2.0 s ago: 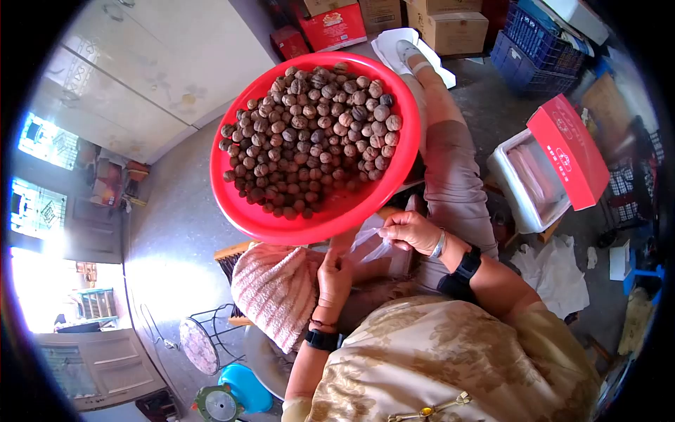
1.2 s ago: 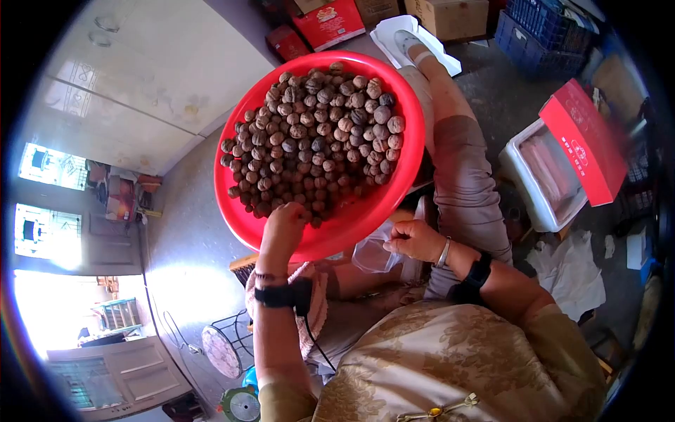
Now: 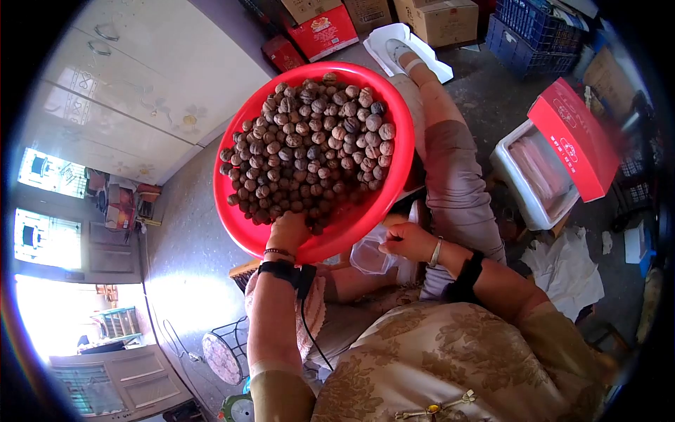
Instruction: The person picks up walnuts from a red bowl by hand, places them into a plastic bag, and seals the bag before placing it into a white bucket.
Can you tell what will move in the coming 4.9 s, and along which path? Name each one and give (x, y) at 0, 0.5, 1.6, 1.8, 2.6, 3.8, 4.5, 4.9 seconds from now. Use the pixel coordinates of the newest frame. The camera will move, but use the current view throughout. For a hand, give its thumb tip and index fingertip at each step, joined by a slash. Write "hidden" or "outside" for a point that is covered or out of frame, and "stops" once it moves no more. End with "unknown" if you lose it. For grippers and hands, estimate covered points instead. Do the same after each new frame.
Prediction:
brown walnut: (302, 225) (323, 235) (351, 262) (369, 255) hidden hidden hidden hidden
left hand: (305, 223)/(302, 220) (325, 234)/(326, 227) (346, 263)/(352, 253) (358, 261)/(354, 249) (357, 247)/(353, 246) (301, 239)/(299, 235) (263, 216)/(257, 212) (261, 210)/(254, 203)
right hand: (382, 247)/(392, 244) (380, 246)/(387, 248) (380, 247)/(388, 250) (381, 248)/(387, 250) (383, 237)/(383, 232) (386, 242)/(388, 235) stops

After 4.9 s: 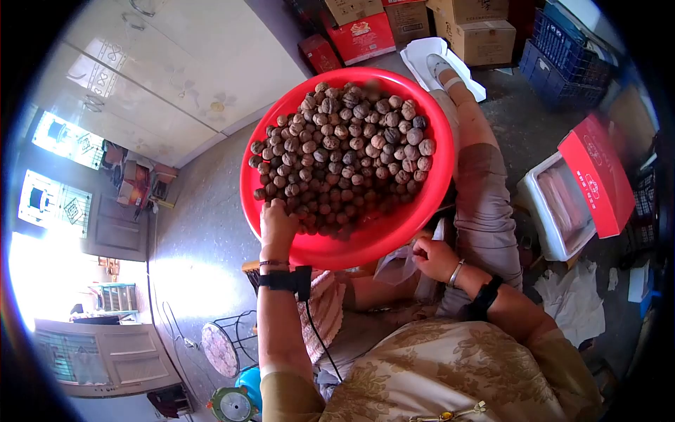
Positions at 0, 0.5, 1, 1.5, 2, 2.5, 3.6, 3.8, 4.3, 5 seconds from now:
brown walnut: hidden (304, 206) (300, 209) (381, 280) (388, 263) (394, 259) hidden hidden hidden hidden
left hand: (289, 209)/(283, 201) (307, 213)/(304, 202) (301, 211)/(299, 205) (380, 285)/(377, 269) (386, 277)/(385, 268) (380, 279)/(381, 267) (295, 210)/(289, 202) (298, 199)/(285, 182) (296, 189)/(287, 188) (284, 195)/(285, 197)

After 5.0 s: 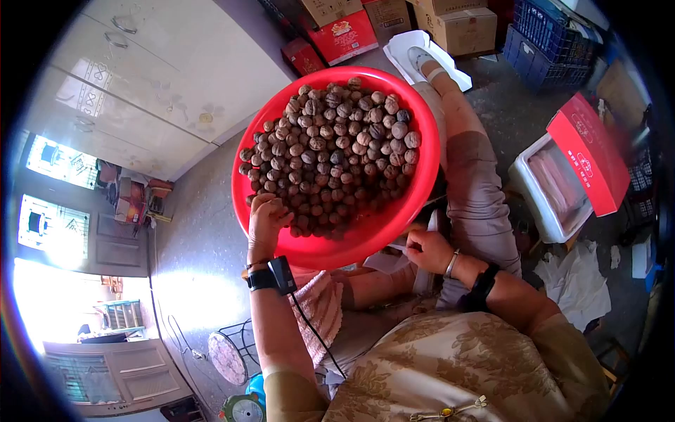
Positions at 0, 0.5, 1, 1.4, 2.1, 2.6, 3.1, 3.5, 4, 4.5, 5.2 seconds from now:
brown walnut: hidden (291, 215) (322, 240) (372, 269) (369, 262) (374, 260) hidden hidden hidden hidden hidden
brown walnut: hidden hidden hidden hidden hidden hidden hidden hidden (300, 215) (305, 206) (338, 247)
left hand: (274, 199)/(276, 201) (292, 217)/(288, 211) (317, 241)/(321, 235) (376, 277)/(373, 264) (372, 264)/(374, 256) (380, 264)/(375, 254) (374, 277)/(375, 264) (300, 227)/(301, 221) (306, 219)/(298, 216) (308, 214)/(313, 210) (343, 263)/(340, 238)

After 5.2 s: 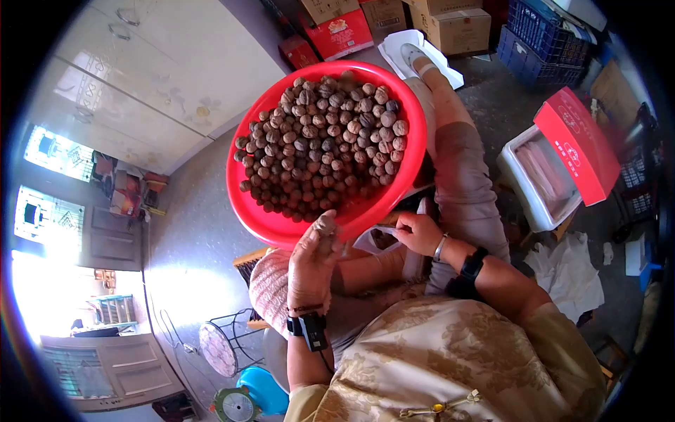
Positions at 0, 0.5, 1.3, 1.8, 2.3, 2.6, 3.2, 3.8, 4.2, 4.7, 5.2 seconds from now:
brown walnut: (326, 223) (349, 246) (355, 247) (361, 246) hidden hidden hidden hidden hidden hidden hidden
brown walnut: hidden hidden hidden hidden hidden hidden hidden hidden (328, 208) (330, 214) (364, 257)
left hand: (330, 238)/(328, 214) (346, 254)/(349, 235) (357, 261)/(364, 238) (359, 248)/(365, 249) (368, 258)/(369, 250) (306, 217)/(309, 210) (330, 219)/(331, 214) (333, 217)/(331, 211) (331, 217)/(330, 207) (330, 218)/(331, 202) (371, 257)/(372, 251)

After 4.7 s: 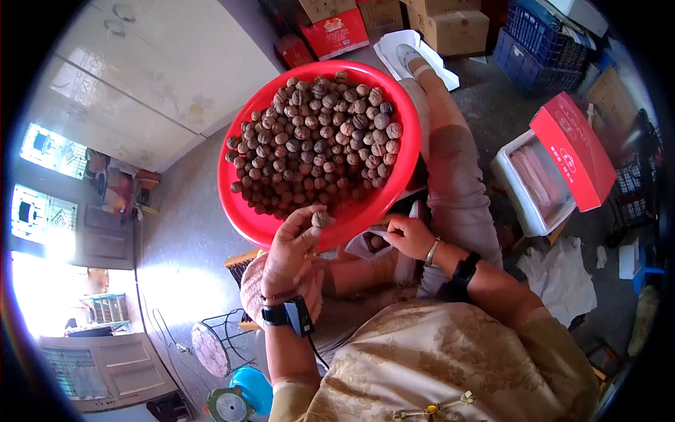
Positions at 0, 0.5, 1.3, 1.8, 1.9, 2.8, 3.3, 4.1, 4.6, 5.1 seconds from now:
brown walnut: (321, 219) (356, 262) (345, 251) hidden hidden hidden hidden hidden hidden hidden
left hand: (321, 224)/(323, 207) (362, 263)/(363, 256) (353, 252)/(356, 241) (359, 252)/(359, 246) (360, 259)/(363, 251) (323, 209)/(326, 197) (325, 215)/(326, 200) (338, 219)/(341, 207) (332, 218)/(338, 209) (320, 214)/(322, 203)

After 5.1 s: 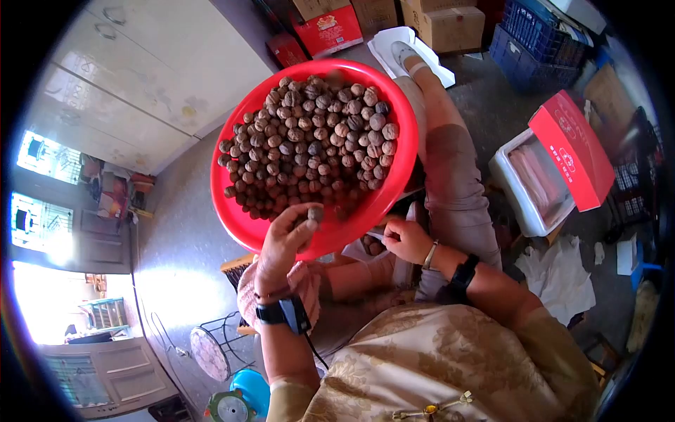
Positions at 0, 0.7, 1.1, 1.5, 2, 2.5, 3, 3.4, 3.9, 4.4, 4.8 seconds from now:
brown walnut: (315, 214) (342, 256) (345, 257) (345, 256) hidden hidden hidden hidden hidden hidden hidden
handful of brown walnuts: hidden hidden hidden hidden hidden hidden hidden (351, 202) (344, 207) (321, 222) (328, 283)
left hand: (315, 221)/(317, 210) (354, 255)/(355, 245) (353, 265)/(355, 251) (355, 260)/(354, 246) (357, 271)/(362, 260) (342, 207)/(348, 190) (353, 212)/(354, 182) (356, 212)/(351, 197) (356, 213)/(356, 209) (317, 203)/(332, 202) (326, 273)/(335, 267)

